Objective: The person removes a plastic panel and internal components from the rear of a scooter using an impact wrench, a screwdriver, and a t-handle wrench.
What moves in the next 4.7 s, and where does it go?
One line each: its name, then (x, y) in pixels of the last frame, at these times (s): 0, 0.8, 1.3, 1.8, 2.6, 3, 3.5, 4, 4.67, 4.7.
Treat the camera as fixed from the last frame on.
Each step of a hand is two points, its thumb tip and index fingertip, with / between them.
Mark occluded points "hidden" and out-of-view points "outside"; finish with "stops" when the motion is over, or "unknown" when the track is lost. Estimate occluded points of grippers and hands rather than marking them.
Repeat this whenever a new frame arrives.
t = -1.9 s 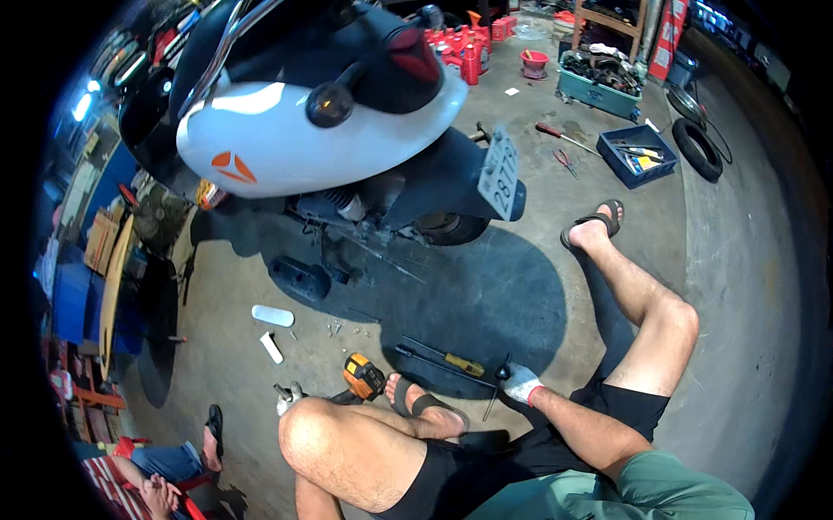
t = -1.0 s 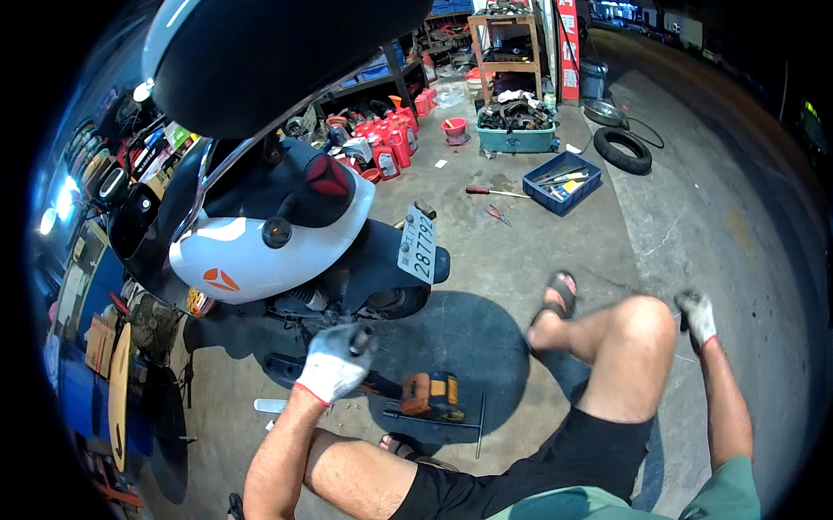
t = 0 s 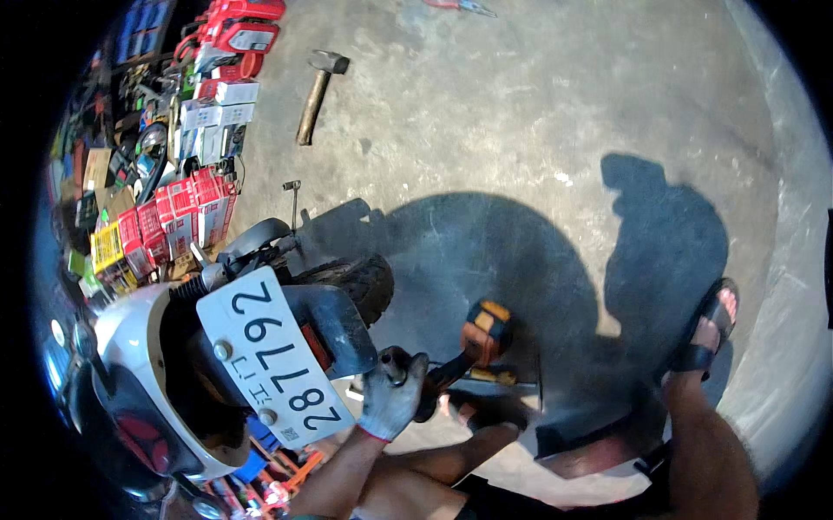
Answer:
orange and black impact wrench: (445, 368) (475, 377) (540, 467) (530, 488) outside (742, 456) (727, 377) (297, 173) (285, 176) (285, 174)
small wooden stool: (599, 446) (641, 504) outside hidden hidden hidden hidden (122, 123) (318, 63) (316, 66)
left hand: (420, 360)/(411, 370) (476, 347)/(463, 361) (549, 457)/(494, 465) (542, 464)/(527, 463) (570, 518)/outside (701, 431)/(720, 461) (664, 364)/(708, 392) (283, 163)/(310, 177) (279, 164)/(295, 171) (278, 165)/(294, 172)
right hand: (710, 354)/(714, 346) (700, 297)/(706, 283) (739, 508)/(738, 500) unknown

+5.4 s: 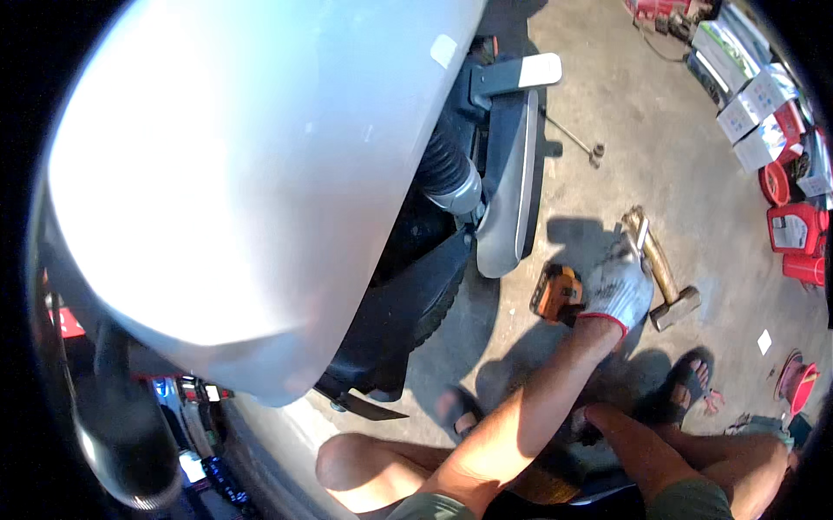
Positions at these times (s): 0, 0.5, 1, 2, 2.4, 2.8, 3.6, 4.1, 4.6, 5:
orange and black impact wrench: (573, 291) (567, 340) (527, 354) (583, 352) (580, 330) (593, 312) (584, 323) stops
yellow-handled screwdriver: (338, 314) (338, 314) (338, 314) (338, 314) (338, 314) (338, 314) (359, 325) (275, 406) outside outside
black T-handle wrench: (324, 362) (324, 362) (324, 362) (324, 362) (324, 362) (330, 307) (359, 312) (372, 365) stops
left hand: (645, 263)/(629, 260) (602, 262)/(584, 256) (545, 260)/(542, 259) (592, 296)/(594, 280) (444, 383)/(442, 374) (341, 326)/(334, 319) (372, 341)/(361, 330) (307, 398)/(300, 392) (345, 504)/(332, 486) (460, 484)/(445, 458)
right hand: (574, 413)/(575, 408) (561, 399)/(566, 394) (611, 333)/(623, 325) (603, 289)/(609, 278) (616, 251)/(605, 250) (635, 247)/(629, 246) (624, 255)/(618, 257) (634, 268)/(626, 253) (650, 228)/(647, 228) (730, 304)/(737, 281)

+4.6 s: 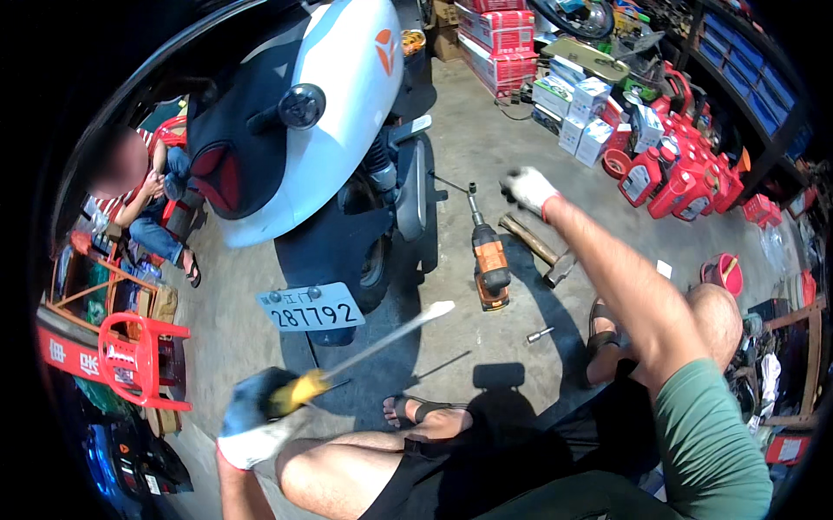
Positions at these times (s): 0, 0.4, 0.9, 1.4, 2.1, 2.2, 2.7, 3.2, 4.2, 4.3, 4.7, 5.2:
orange and black impact wrench: (489, 260) (489, 260) (489, 260) (489, 260) (489, 260) (489, 260) (482, 247) (505, 240) (560, 185) stops
yellow-handled screwdriver: (328, 377) (461, 363) (442, 331) (476, 341) (476, 341) (476, 341) (475, 346) (474, 335) (491, 283) (494, 272) (487, 269) (481, 265)
wooden-handled hammer: (536, 247) (536, 247) (532, 245) (548, 225) (562, 214) (569, 211) (578, 217) stops
left hand: (309, 412)/(297, 389) (423, 394)/(403, 375) (442, 362)/(424, 366) (461, 351)/(449, 350) (416, 352)/(407, 356) (468, 344)/(449, 345) (478, 347)/(459, 345) (480, 360)/(465, 351) (500, 296)/(494, 293) (502, 288)/(494, 282) (452, 251)/(455, 251) (441, 246)/(444, 250)
right hand: (503, 183)/(506, 190) (562, 187)/(566, 181) (549, 289)/(548, 285) (559, 269)/(559, 251) (563, 249)/(561, 240) (568, 247)/(568, 237) (476, 270)/(470, 242) (514, 246)/(512, 204) (516, 242)/(515, 227) (503, 281)/(499, 280) (497, 283)/(486, 295) (493, 266)/(476, 285)

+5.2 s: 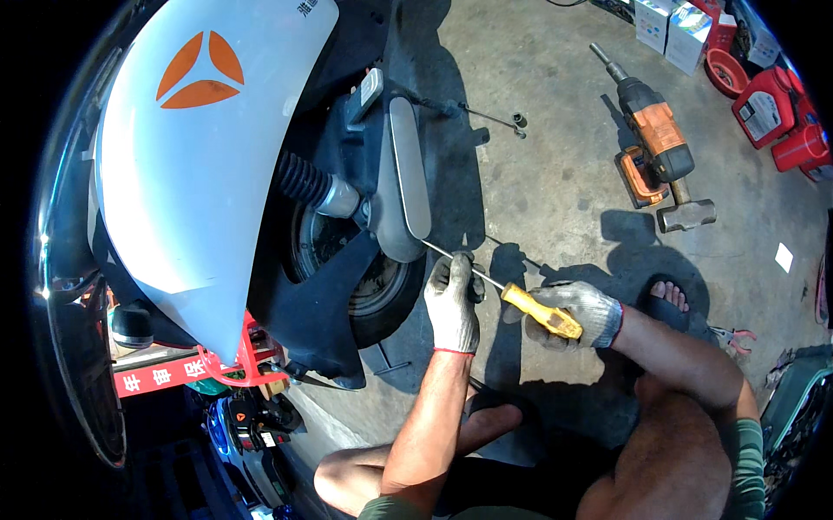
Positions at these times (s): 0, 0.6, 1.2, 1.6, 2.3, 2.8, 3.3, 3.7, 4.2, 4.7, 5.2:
orange and black impact wrench: (653, 133) (653, 133) (653, 133) (653, 133) (653, 133) (653, 133) (653, 133) (642, 135) (631, 178) (594, 243) (564, 213)
yellow-handled screwdriver: (514, 295) (472, 315) (448, 260) (465, 294) (477, 249) (577, 274) (578, 241) (566, 248) stops
long silver-white trim strip: (410, 168) (410, 168) (413, 165) (419, 162) (447, 154) (542, 131) (584, 93) stops
left hand: (462, 259)/(470, 260) (446, 261)/(451, 262) (434, 250)/(416, 226) (443, 224)/(425, 193) (460, 209)/(454, 188) (548, 168)/(526, 145) (546, 227)/(541, 220) (555, 265)/(552, 254) (506, 166)/(543, 138) (520, 206)/(549, 204) (472, 183)/(494, 166)
right hand: (539, 286)/(514, 313) (470, 317)/(464, 323) (439, 260)/(427, 258) (457, 253)/(446, 255) (473, 225)/(458, 219) (567, 278)/(568, 280) (584, 267)/(592, 249) (637, 189)/(646, 181) (622, 234)/(613, 207) (593, 279)/(576, 278) (543, 244)/(538, 245)

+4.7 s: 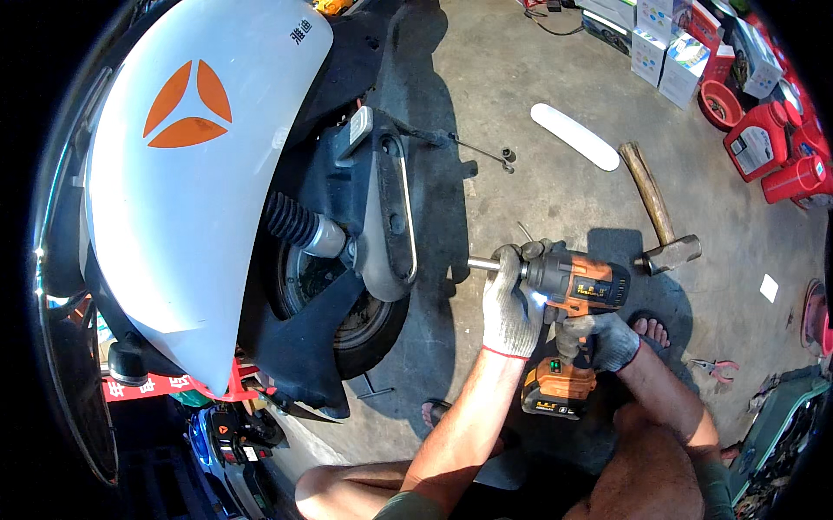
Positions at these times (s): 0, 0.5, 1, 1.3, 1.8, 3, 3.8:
orange and black impact wrench: (571, 302) (545, 273) (500, 241) (497, 236) (489, 223) (523, 187) (488, 137)
left hand: (503, 252)/(532, 250) (456, 229)/(479, 211) (413, 213)/(439, 191) (412, 211)/(436, 192) (403, 211)/(424, 190) (396, 224)/(417, 196) (421, 291)/(421, 288)
right hand: (573, 322)/(557, 320) (524, 290)/(519, 289) (476, 265)/(469, 261) (476, 263)/(471, 257) (479, 262)/(477, 254) (512, 236)/(504, 227) (476, 181)/(472, 179)

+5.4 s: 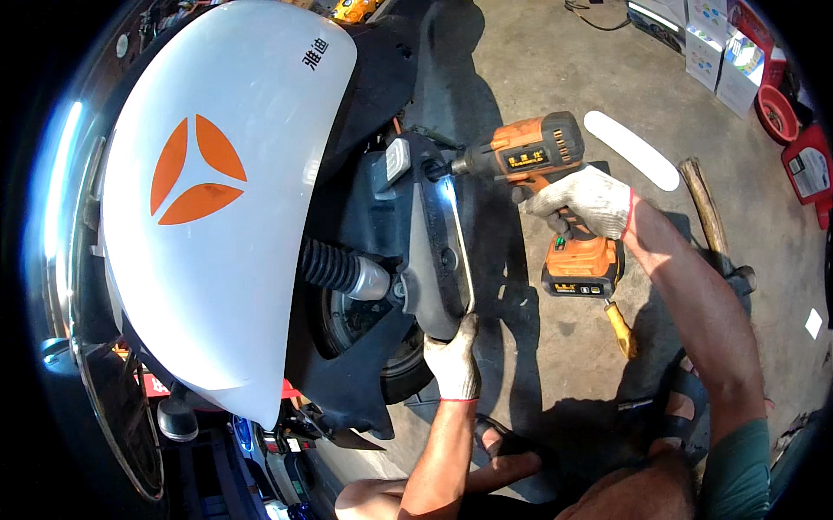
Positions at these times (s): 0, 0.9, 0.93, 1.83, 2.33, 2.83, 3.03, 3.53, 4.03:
orange and black impact wrench: (547, 172) (543, 162) (543, 162) (589, 212) (703, 300) (741, 293) (743, 288) (616, 280) (540, 303)
gray plastic swingarm cover: (437, 238) (441, 240) (441, 240) (464, 245) (588, 148) (627, 67) stops
left hand: (472, 317)/(447, 301) (474, 319)/(450, 300) (474, 319)/(451, 300) (500, 335)/(488, 321) (593, 199)/(594, 192) (637, 98)/(654, 105) (642, 120)/(660, 141) (528, 267)/(536, 240) (453, 290)/(468, 272)
right hand: (532, 207)/(529, 203) (534, 199)/(537, 197) (535, 199)/(538, 197) (575, 240)/(571, 227) (693, 314)/(695, 292) (728, 308)/(721, 312) (730, 308)/(720, 305) (602, 321)/(600, 306) (531, 336)/(525, 315)

